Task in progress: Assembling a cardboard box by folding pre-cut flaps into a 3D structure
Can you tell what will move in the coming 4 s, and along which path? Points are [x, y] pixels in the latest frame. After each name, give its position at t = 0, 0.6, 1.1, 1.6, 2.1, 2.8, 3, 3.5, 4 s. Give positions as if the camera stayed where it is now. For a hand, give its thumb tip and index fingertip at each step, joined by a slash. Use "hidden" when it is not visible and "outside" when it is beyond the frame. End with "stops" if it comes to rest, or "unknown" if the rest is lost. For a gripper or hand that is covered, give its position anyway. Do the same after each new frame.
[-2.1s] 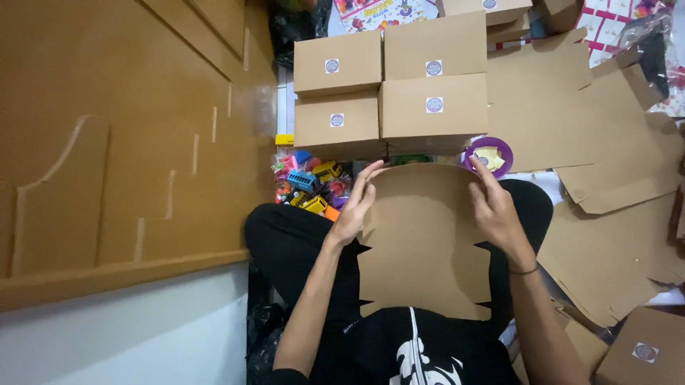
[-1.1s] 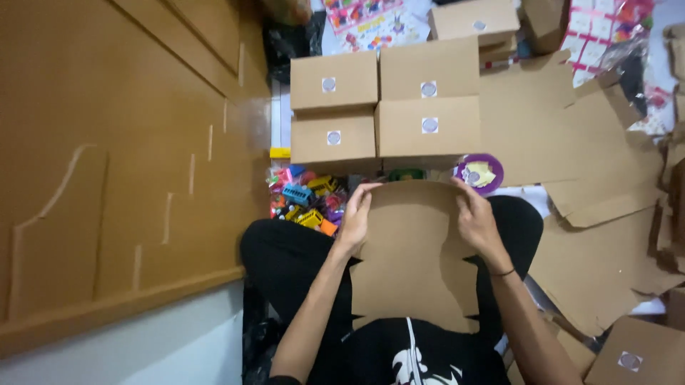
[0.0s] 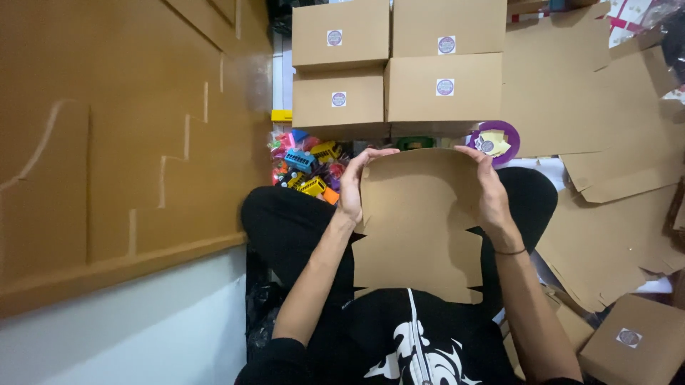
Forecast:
pre-cut brown cardboard box blank: [418, 227] [412, 215] [426, 204] [426, 202] [416, 206] [422, 204] [424, 203] [417, 193] [400, 193]
left hand: [368, 150]/[392, 148] [350, 149]/[369, 144] [360, 212]/[364, 196] [356, 200]/[369, 203] [373, 204]/[363, 213] [378, 203]/[374, 198] [382, 200]/[371, 188] [371, 191]/[371, 193] [355, 193]/[361, 190]
right hand: [492, 155]/[454, 148] [473, 182]/[459, 167] [491, 181]/[480, 168] [503, 200]/[493, 158] [494, 205]/[469, 195] [458, 199]/[458, 209] [459, 197]/[458, 207] [464, 194]/[456, 194] [480, 212]/[471, 200]

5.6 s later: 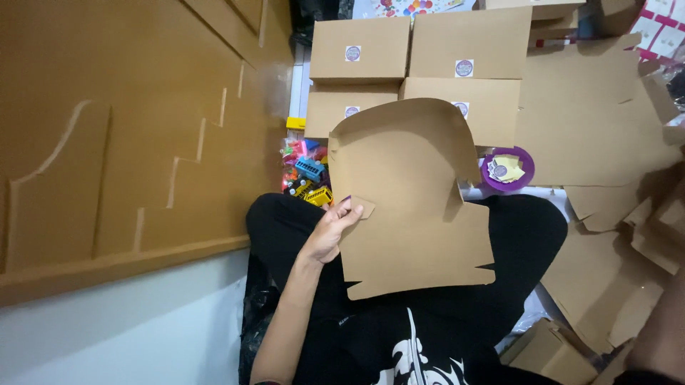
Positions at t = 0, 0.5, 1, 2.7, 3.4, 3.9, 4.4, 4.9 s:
pre-cut brown cardboard box blank: [410, 201] [428, 188] [432, 174] [438, 168] [433, 166] [441, 171] [431, 184] [433, 193]
left hand: [365, 207]/[370, 203] [362, 199]/[378, 189] [365, 209]/[374, 195] [375, 210]/[389, 203] [366, 208]/[380, 200] [380, 215]/[390, 220] [377, 221]/[383, 235] [383, 214]/[380, 229]

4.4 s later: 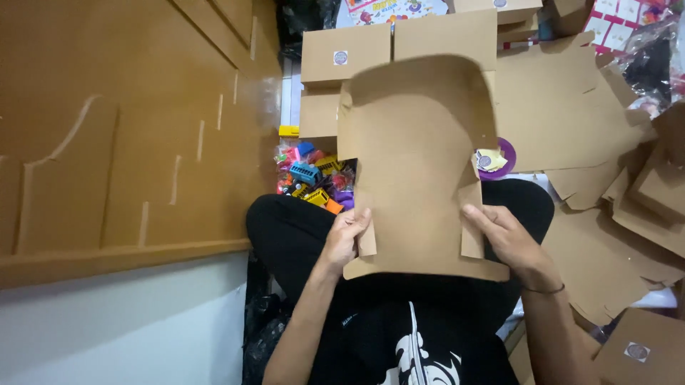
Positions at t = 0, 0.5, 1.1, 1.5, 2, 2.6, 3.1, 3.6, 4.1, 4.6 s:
pre-cut brown cardboard box blank: [418, 169] [422, 175] [437, 158] [451, 147] [456, 140] [433, 122] [438, 98] [435, 96] [437, 101] [429, 107]
left hand: [371, 208]/[378, 220] [376, 199]/[375, 215] [385, 205]/[389, 222] [385, 214]/[388, 229] [385, 220]/[390, 230] [373, 201]/[378, 217] [328, 175]/[388, 170] [353, 212]/[391, 183] [380, 198]/[387, 191] [383, 206]/[393, 195]
right hand: [468, 206]/[463, 231] [472, 187]/[459, 210] [489, 185]/[475, 200] [506, 179]/[489, 190] [509, 170]/[487, 179] [503, 187]/[480, 179] [493, 191]/[481, 154] [492, 189]/[480, 160] [517, 202]/[489, 174] [493, 220]/[474, 193]

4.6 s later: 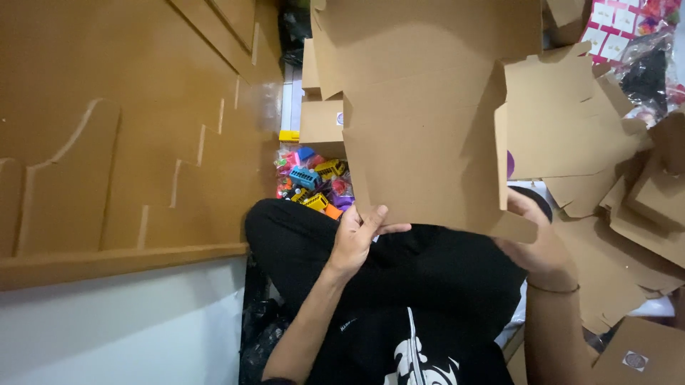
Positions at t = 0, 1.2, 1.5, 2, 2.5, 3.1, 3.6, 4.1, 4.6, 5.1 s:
pre-cut brown cardboard box blank: [426, 109] [378, 138] [438, 206] [402, 214] [403, 221] [404, 218] [406, 221] [409, 219] [412, 223] [413, 224]
left hand: [381, 208]/[391, 196] [425, 292]/[424, 241] [367, 304]/[371, 260] [348, 174]/[352, 162] [347, 180]/[346, 144] [340, 164]/[340, 138] [333, 157]/[353, 145] [355, 167]/[356, 139] [360, 172]/[367, 151] [357, 171]/[364, 152]
right hand: [491, 221]/[472, 194] [509, 155]/[495, 151] [483, 149]/[477, 149] [500, 146]/[475, 111] [477, 167]/[461, 146] [481, 170]/[473, 139] [475, 168]/[466, 156] [508, 189]/[478, 142] [470, 167]/[468, 149] [478, 176]/[478, 149]

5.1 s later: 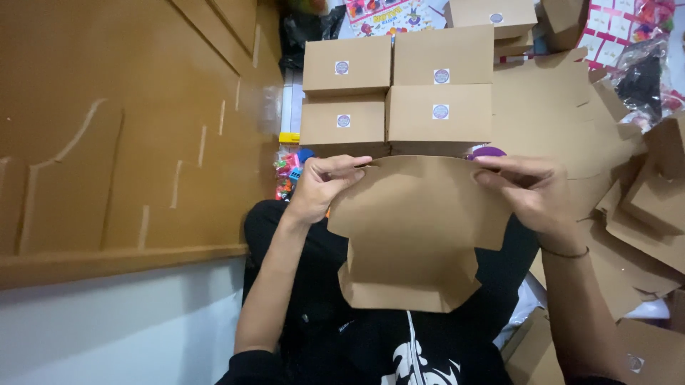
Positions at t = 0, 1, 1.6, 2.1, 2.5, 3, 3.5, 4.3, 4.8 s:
pre-cut brown cardboard box blank: [414, 230] [412, 238] [414, 237] [413, 245] stops
left hand: [361, 177]/[368, 158] [374, 181]/[390, 170] [378, 184]/[384, 179] [377, 182]/[393, 176] [359, 188]/[388, 190] [377, 191]/[389, 193] [385, 202]/[388, 193] [406, 194]/[405, 198] [391, 196]/[382, 199]
right hand: [479, 184]/[480, 158] [467, 201]/[455, 173] [464, 190]/[457, 171] [472, 190]/[446, 180] [482, 194]/[451, 190] [460, 201]/[451, 194] [461, 199]/[458, 193] [420, 190]/[422, 192] [426, 192]/[428, 195]

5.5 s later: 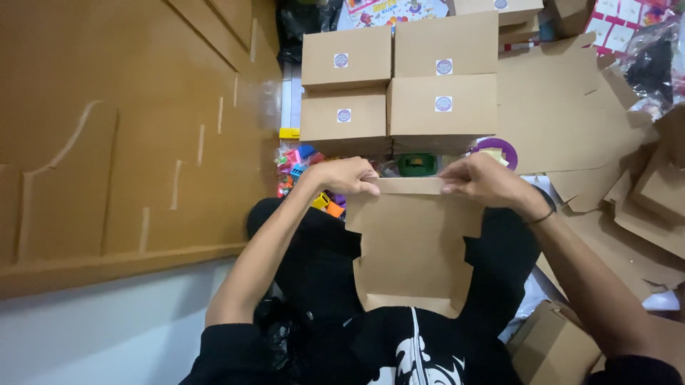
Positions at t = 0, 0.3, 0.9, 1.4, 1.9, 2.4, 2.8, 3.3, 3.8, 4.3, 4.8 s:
left hand: [374, 191]/[362, 196] [372, 189]/[364, 193] [458, 219]/[438, 196] [460, 188]/[457, 186] [453, 187]/[449, 191] [448, 192]/[449, 199] [454, 198]/[451, 204] [449, 202]/[445, 198] [455, 207]/[451, 202] [446, 204]/[446, 206] [445, 204]/[446, 205]
right hand: [446, 189]/[444, 186] [450, 186]/[448, 177] [470, 183]/[470, 182] [472, 192]/[470, 186] [467, 191]/[462, 189] [459, 191]/[454, 191] [460, 194]/[457, 193] [459, 199]/[456, 197] [464, 200]/[456, 200] [453, 209]/[455, 199] [456, 208]/[453, 201]

